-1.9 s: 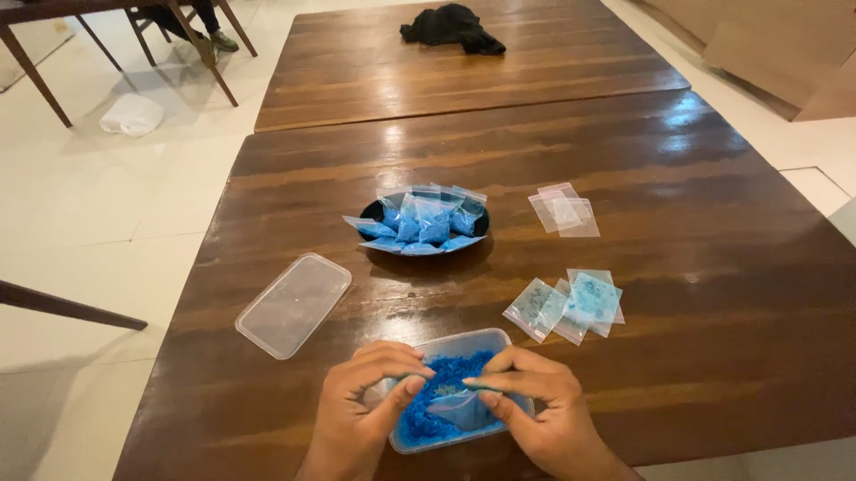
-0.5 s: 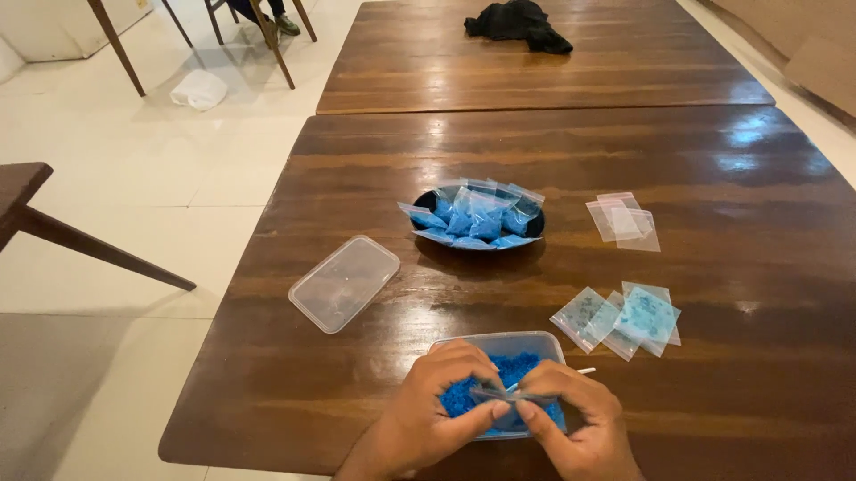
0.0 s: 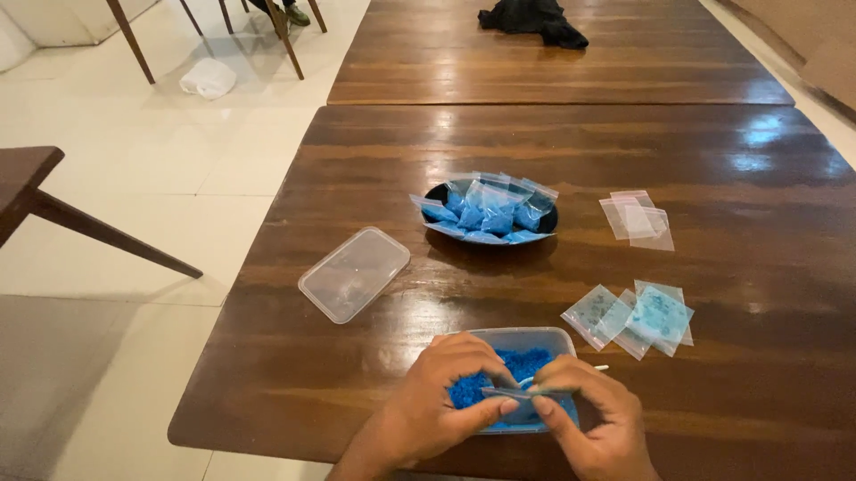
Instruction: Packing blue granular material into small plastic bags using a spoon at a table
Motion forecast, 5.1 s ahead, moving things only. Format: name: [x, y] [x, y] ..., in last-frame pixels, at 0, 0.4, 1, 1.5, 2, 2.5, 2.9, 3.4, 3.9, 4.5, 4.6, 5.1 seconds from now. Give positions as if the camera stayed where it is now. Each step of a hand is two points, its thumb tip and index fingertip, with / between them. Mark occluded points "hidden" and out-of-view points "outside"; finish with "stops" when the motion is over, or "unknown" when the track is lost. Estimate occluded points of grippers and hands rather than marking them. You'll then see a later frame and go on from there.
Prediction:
small zip bag of blue granules: [516, 405] [512, 402] [525, 200] [539, 197] stops
small clear blue-stained zip bag: [661, 315] [661, 315] [661, 315] [661, 315] [661, 312] [656, 310] [658, 309] [551, 330] [569, 330] [554, 338] [550, 338] [544, 335]
left hand: [518, 406]/[512, 390] [495, 393]/[494, 391] [326, 401]/[341, 374] [326, 413]/[344, 382] [357, 398]/[377, 371] [347, 364]/[337, 383] [422, 406]/[432, 384] [543, 361]/[540, 359] [540, 360]/[538, 370] [536, 369]/[525, 388] [535, 368]/[533, 386] [549, 372]/[533, 367]
right hand: [534, 400]/[531, 402] [528, 394]/[523, 395] [540, 186]/[540, 188] [578, 205]/[586, 186] [654, 329]/[663, 319] [643, 342]/[653, 335] [657, 332]/[660, 335] [578, 359]/[576, 362] [549, 371]/[550, 372] [543, 384]/[550, 380] [538, 385]/[555, 384] [542, 381]/[552, 388]

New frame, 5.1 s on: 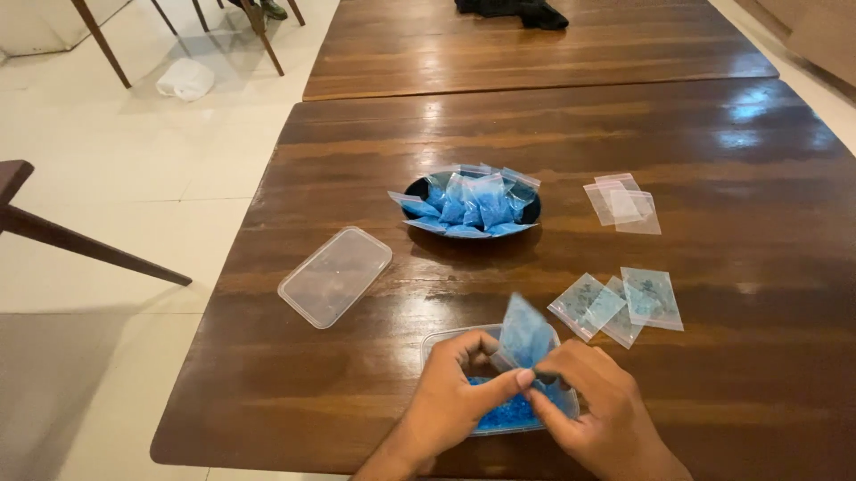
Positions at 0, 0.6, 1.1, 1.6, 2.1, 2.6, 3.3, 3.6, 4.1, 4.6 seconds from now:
small clear blue-stained zip bag: [524, 337] [508, 361] [500, 353] [494, 346] [499, 357] [515, 371] [515, 381] [507, 379] [524, 405] [514, 393]
left hand: [532, 373]/[517, 368] [523, 367]/[513, 381] [529, 377]/[524, 380] [527, 381]/[525, 378] [527, 382]/[521, 384] [516, 375]/[505, 383] [512, 385]/[489, 395] [534, 403]/[499, 333] [536, 441]/[518, 365] [532, 420]/[504, 357]
right hand: [526, 382]/[537, 389] [518, 394]/[532, 383] [529, 395]/[531, 378] [532, 398]/[524, 375] [533, 389]/[528, 387] [546, 376]/[540, 376] [541, 384]/[531, 378] [544, 385]/[535, 375] [535, 403]/[534, 410] [519, 423]/[521, 408]

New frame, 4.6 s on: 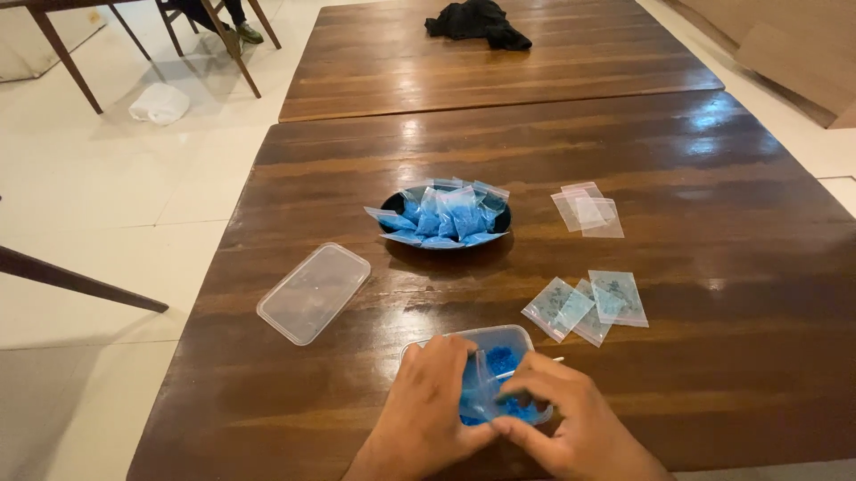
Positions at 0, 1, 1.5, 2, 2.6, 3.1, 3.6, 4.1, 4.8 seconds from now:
small clear blue-stained zip bag: [480, 390] [467, 393] [455, 385] [390, 378] [395, 402] [395, 404] [396, 406] [387, 399] [387, 402]
white plastic spoon: [512, 373] [508, 375] [508, 372] [492, 380] [499, 359] [483, 385] stops
left hand: [507, 420]/[478, 361] [505, 444]/[478, 355] [488, 422]/[469, 349] [414, 398]/[405, 349] [416, 425]/[404, 386] [419, 425]/[401, 374] [430, 423]/[407, 375] [416, 413]/[394, 381] [414, 423]/[389, 374]
right hand: [492, 422]/[495, 408] [535, 379]/[546, 390] [525, 367]/[526, 354] [514, 380]/[526, 367] [515, 366]/[527, 356] [489, 383]/[500, 375] stops

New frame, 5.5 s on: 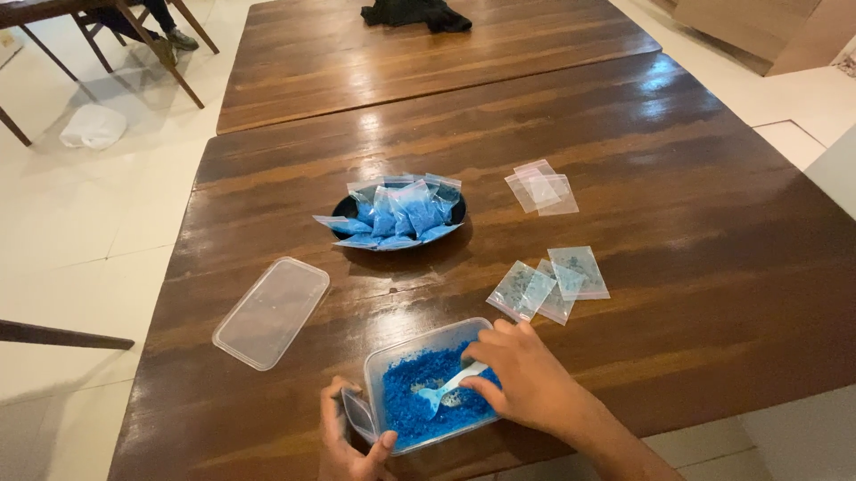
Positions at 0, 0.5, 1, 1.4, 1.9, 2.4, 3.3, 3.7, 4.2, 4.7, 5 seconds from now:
small clear blue-stained zip bag: [358, 414] [356, 421] [359, 423] [359, 423] [362, 429] [361, 416] [350, 409] [360, 412] [394, 387] stops
white plastic spoon: [453, 382] [453, 382] [457, 365] [436, 379] [423, 389] [371, 394] [330, 398] [407, 366] [496, 362] [508, 360] [501, 353]
left hand: [390, 430]/[362, 393] [384, 434]/[360, 394] [393, 444]/[364, 404] [400, 443]/[364, 403] [404, 447]/[368, 398] [392, 425]/[360, 392] [387, 408]/[350, 395] [403, 431]/[358, 398] [428, 428]/[387, 375] [409, 404]/[411, 389] [427, 392]/[418, 395]
right hand: [462, 386]/[465, 367] [461, 383]/[464, 366] [483, 365]/[485, 347] [467, 380]/[470, 354] [445, 392]/[443, 362] [379, 407]/[377, 388] [326, 405]/[324, 403] [441, 338]/[428, 341] [554, 338]/[536, 344] [567, 331]/[551, 336] [553, 324]/[544, 326]

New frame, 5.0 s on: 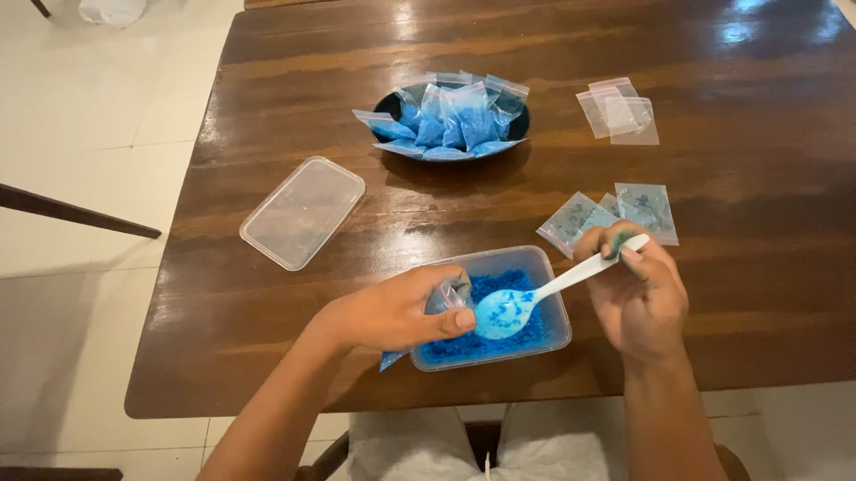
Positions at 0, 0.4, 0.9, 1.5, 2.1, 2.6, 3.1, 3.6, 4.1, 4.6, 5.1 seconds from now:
small clear blue-stained zip bag: [439, 306] [443, 310] [445, 309] [397, 306] [389, 332] [395, 342] [406, 354] [399, 356] [403, 355] [400, 346] [446, 330]
white plastic spoon: [556, 285] [553, 286] [554, 282] [552, 282] [544, 311] [507, 330] [494, 324] [502, 323] [511, 309] [505, 305] [515, 318]
left hand: [480, 311]/[460, 314] [482, 310]/[451, 321] [483, 318]/[446, 332] [423, 321]/[425, 312] [408, 362]/[402, 310] [421, 373]/[402, 323] [444, 376]/[413, 328] [432, 383]/[407, 336] [437, 388]/[407, 331] [449, 381]/[400, 321] [492, 367]/[437, 301]
right hand: [626, 260]/[614, 261] [621, 256]/[610, 257] [617, 251]/[608, 251] [613, 253]/[596, 260] [586, 294]/[573, 319] [539, 312]/[530, 326] [513, 321]/[517, 314] [520, 330]/[527, 308] [538, 317]/[543, 292] [535, 315]/[545, 296] [548, 333]/[561, 311]

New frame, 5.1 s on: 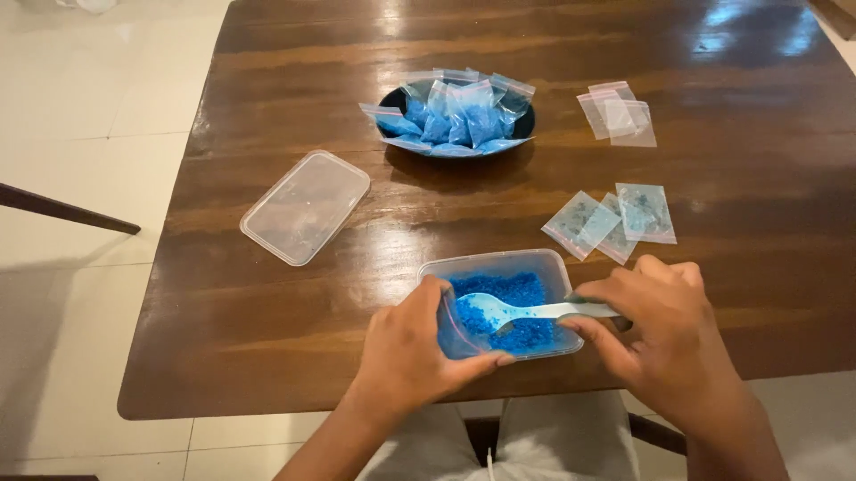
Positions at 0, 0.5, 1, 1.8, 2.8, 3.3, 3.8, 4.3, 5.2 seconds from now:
small clear blue-stained zip bag: [459, 326] [503, 300] [486, 328] [472, 319] [475, 318] [473, 321] [464, 321] [425, 304] [405, 342]
white plastic spoon: [530, 313] [535, 300] [515, 309] [492, 306] [507, 302] [520, 297] [542, 274] [562, 255] [525, 296]
left hand: [506, 362]/[449, 297] [544, 337]/[484, 292] [521, 364]/[507, 319] [515, 369]/[484, 310] [532, 377]/[487, 306] [534, 384]/[489, 302] [529, 362]/[485, 299] [472, 340]/[447, 300] [441, 363]/[404, 326]
right hand: [564, 327]/[575, 306] [535, 309]/[562, 303] [534, 310]/[572, 314] [504, 313]/[533, 300] [530, 298]/[567, 299] [558, 299]/[598, 295] [602, 278]/[608, 267] [627, 246]/[633, 234] [546, 303]/[558, 306]

